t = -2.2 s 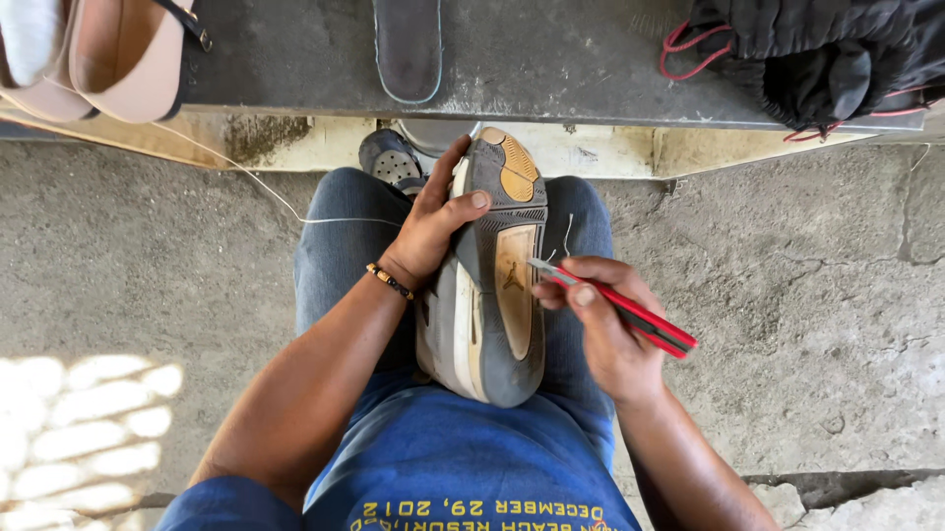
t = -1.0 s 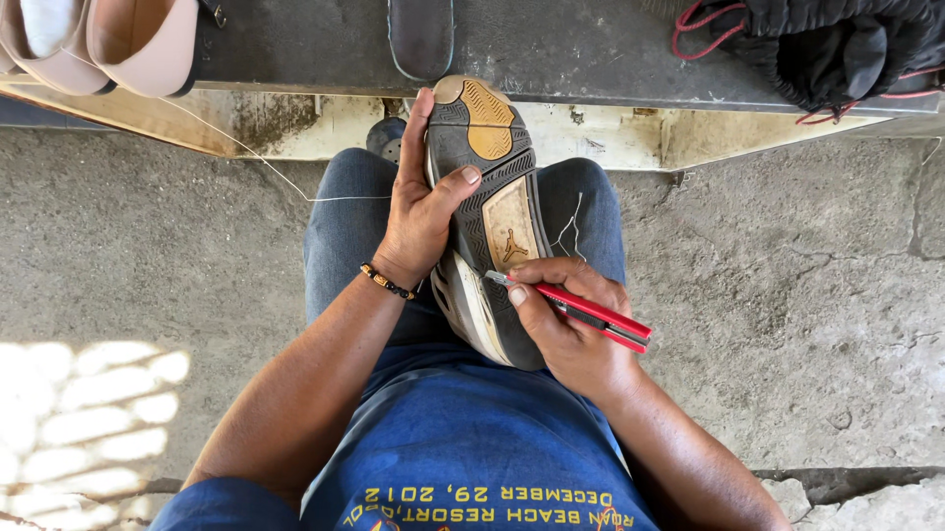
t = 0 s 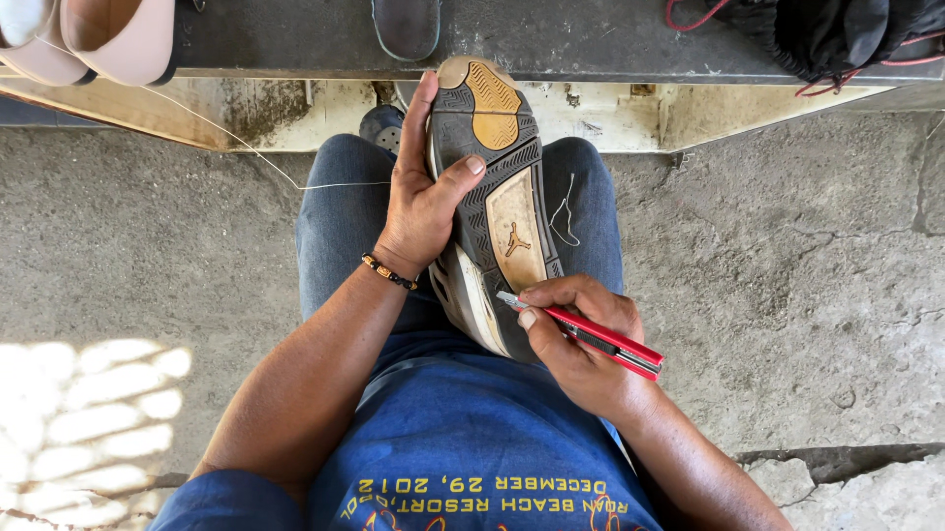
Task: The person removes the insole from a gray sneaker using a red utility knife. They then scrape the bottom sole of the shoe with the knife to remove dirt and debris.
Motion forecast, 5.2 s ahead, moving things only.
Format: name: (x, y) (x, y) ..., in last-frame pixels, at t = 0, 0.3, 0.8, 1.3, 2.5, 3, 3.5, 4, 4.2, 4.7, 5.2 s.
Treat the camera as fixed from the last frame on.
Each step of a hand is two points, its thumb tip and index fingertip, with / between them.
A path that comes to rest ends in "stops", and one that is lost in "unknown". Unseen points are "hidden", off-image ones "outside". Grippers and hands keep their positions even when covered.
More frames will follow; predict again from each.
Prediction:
gray sneaker: (493, 214) (492, 213) (469, 171) (513, 233) (514, 211) stops
red utility knife: (588, 333) (590, 343) (680, 281) (685, 25) (647, 187) (640, 195) (647, 215) (651, 237) (673, 223) (655, 193) (657, 214)
left hand: (478, 169)/(433, 88) (475, 169)/(430, 89) (415, 136)/(342, 67) (456, 256)/(467, 203) (518, 136)/(500, 76) (522, 142)/(504, 78) (524, 144)/(507, 79) (528, 145)/(509, 79) stops
right hand: (529, 318)/(535, 306) (531, 328)/(538, 315) (653, 261)/(648, 251) outside (590, 165)/(595, 153) (593, 169)/(594, 158) (599, 193)/(597, 180) (598, 214)/(598, 201) (614, 197)/(610, 187) (596, 171)/(597, 160) (599, 196)/(600, 182)

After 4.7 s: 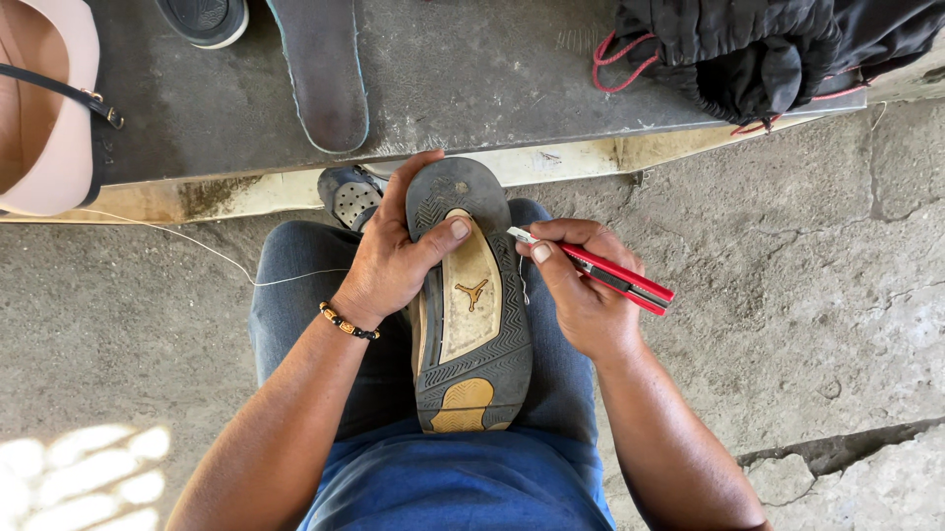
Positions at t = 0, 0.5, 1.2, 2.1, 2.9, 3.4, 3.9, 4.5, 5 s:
red utility knife: (598, 270) (603, 288) (596, 303) (570, 357) (614, 305) (575, 317) (548, 327) (532, 347) (605, 290)
left hand: (470, 230)/(443, 159) (472, 235)/(447, 163) (469, 229)/(433, 159) (482, 233)/(448, 162) (506, 247)/(446, 162) (496, 242)/(448, 158) (504, 236)/(452, 159) (505, 241)/(457, 159) (503, 246)/(441, 163)
right hand: (538, 251)/(538, 241) (545, 273)/(545, 258) (545, 274)/(545, 265) (540, 308)/(535, 301) (567, 286)/(566, 268) (532, 288)/(533, 274) (520, 289)/(522, 276) (525, 313)/(520, 297) (559, 277)/(557, 264)

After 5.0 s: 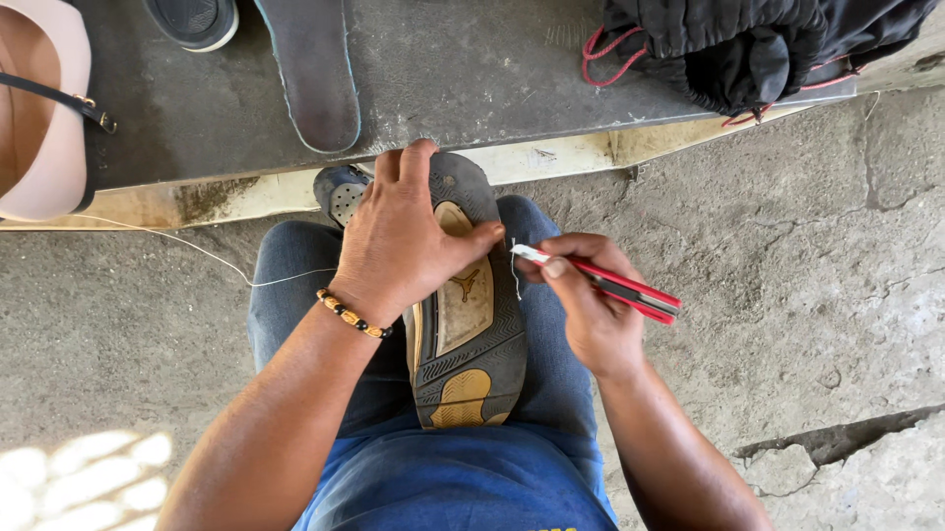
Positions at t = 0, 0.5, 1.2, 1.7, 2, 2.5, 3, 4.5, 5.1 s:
gray sneaker: (465, 295) (465, 295) (465, 295) (467, 295) (465, 294) (467, 296) (466, 293) (433, 298) (483, 294)
red utility knife: (602, 282) (585, 272) (590, 287) (573, 310) (568, 309) (534, 337) (621, 291) (574, 249) (633, 188)
left hand: (500, 240)/(436, 160) (482, 247)/(437, 158) (482, 249)/(440, 160) (484, 217)/(439, 158) (478, 214)/(438, 158) (480, 216)/(442, 158) (469, 266)/(442, 143) (366, 228)/(382, 185) (487, 197)/(493, 156)
right hand: (556, 269)/(554, 257) (535, 261)/(535, 249) (535, 277)/(537, 266) (528, 282)/(528, 271) (524, 279)/(525, 267) (517, 302)/(516, 293) (583, 268)/(582, 249) (557, 253)/(529, 236) (556, 181)/(555, 159)

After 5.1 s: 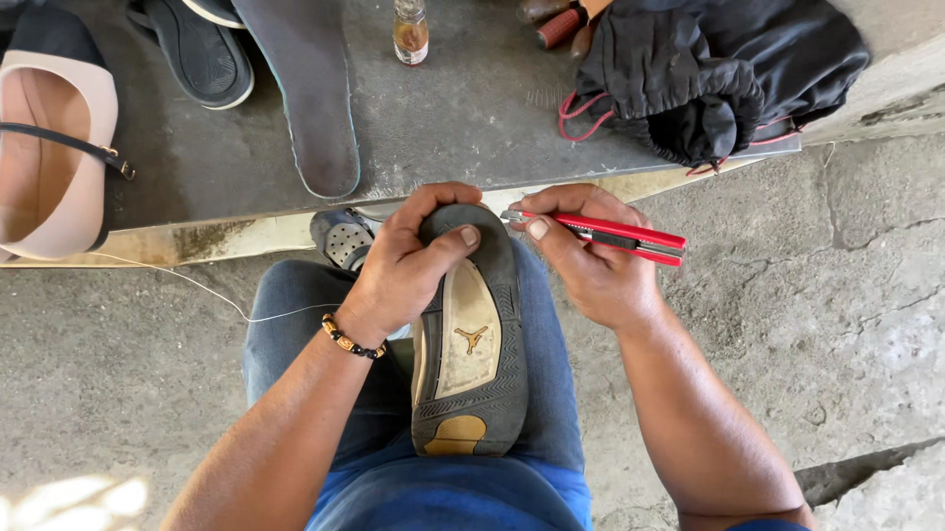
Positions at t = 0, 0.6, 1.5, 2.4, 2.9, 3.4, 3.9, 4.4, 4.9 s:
gray sneaker: (470, 329) (472, 326) (477, 331) (476, 334) (477, 335) (428, 346) (343, 387) (433, 382) (411, 358)
red utility knife: (601, 233) (601, 228) (612, 260) (610, 315) (605, 339) (586, 376) (499, 363) (550, 300) (565, 376)
left hand: (473, 240)/(478, 204) (470, 237)/(487, 205) (473, 242)/(490, 211) (477, 237)/(490, 205) (477, 237)/(490, 205) (399, 251)/(392, 217) (213, 377)/(210, 338) (416, 425)/(420, 314) (386, 366)/(385, 337)
right hand: (534, 227)/(533, 208) (530, 223)/(529, 210) (547, 246)/(542, 234) (551, 288)/(549, 277) (551, 312)/(549, 302) (556, 350)/(544, 331) (449, 357)/(448, 326) (497, 299)/(491, 283) (558, 361)/(503, 354)

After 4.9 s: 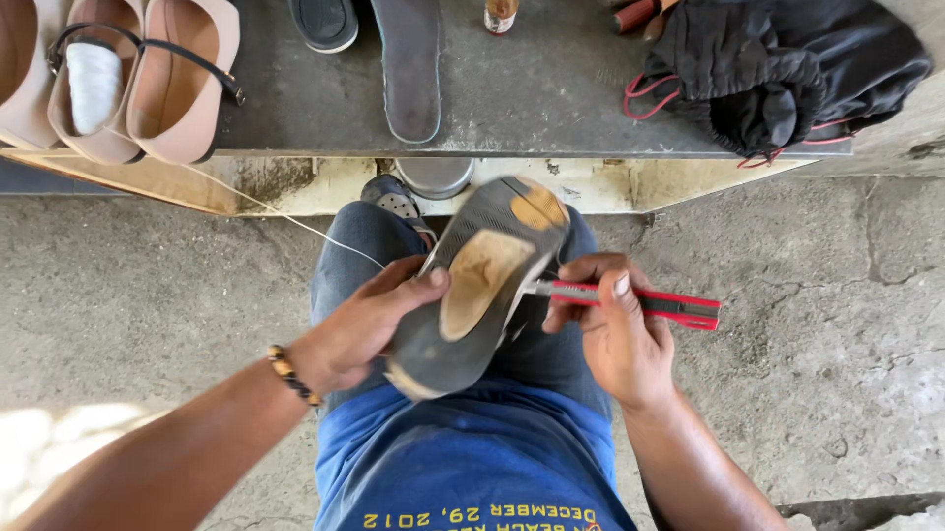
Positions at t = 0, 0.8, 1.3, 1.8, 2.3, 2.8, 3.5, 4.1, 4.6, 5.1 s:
gray sneaker: (475, 288) (483, 261) stops
red utility knife: (628, 301) (586, 316) (560, 318) (561, 308) (556, 307) (560, 320) (570, 334) (576, 347) (581, 354) (593, 333)
left hand: (459, 283)/(448, 273) (486, 298)/(461, 267) (476, 321)/(454, 278) stops
right hand: (624, 283)/(568, 282) (560, 304)/(538, 306) (512, 312)/(510, 303) (512, 299)/(511, 293) (506, 294)/(505, 288) (515, 304)/(510, 297) (524, 321)/(517, 314) (528, 333)/(525, 325) (528, 346)/(527, 337) (543, 332)/(535, 328)

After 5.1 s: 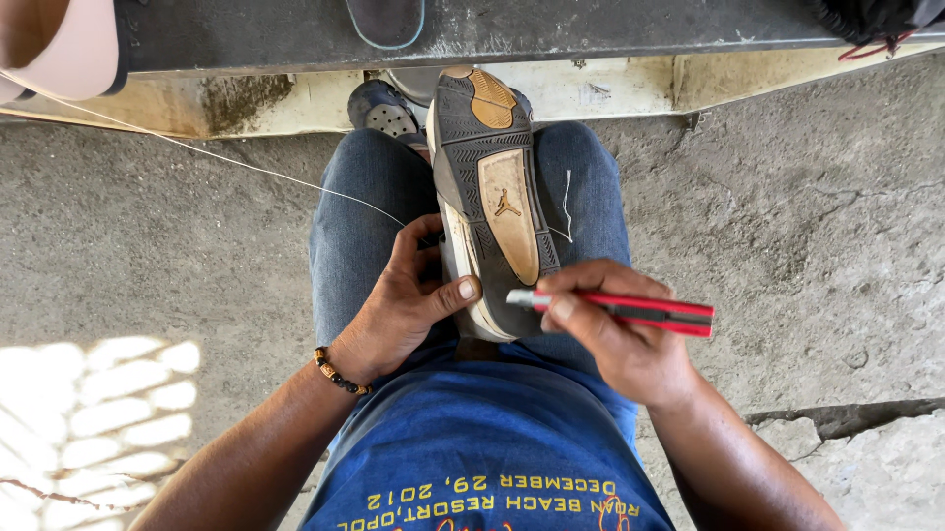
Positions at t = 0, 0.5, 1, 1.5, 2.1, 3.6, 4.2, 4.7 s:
gray sneaker: (490, 204) (487, 202) (490, 204) (490, 205) (486, 203) (495, 238) (498, 244) (503, 251)
red utility knife: (617, 308) (584, 270) (593, 289) (605, 322) (638, 305) (693, 142) (705, 158) (716, 191)
left hand: (481, 287)/(450, 226) (479, 288)/(449, 225) (482, 290)/(452, 227) (482, 288)/(452, 226) (514, 303)/(452, 217) (463, 73)/(526, 75) (469, 85)/(531, 83) (478, 91)/(538, 85)
right hand: (555, 307)/(545, 298) (519, 264)/(516, 250) (527, 284)/(520, 270) (539, 316)/(536, 304) (581, 312)/(567, 293) (586, 140)/(593, 113) (583, 149)/(585, 127) (607, 175)/(608, 152)

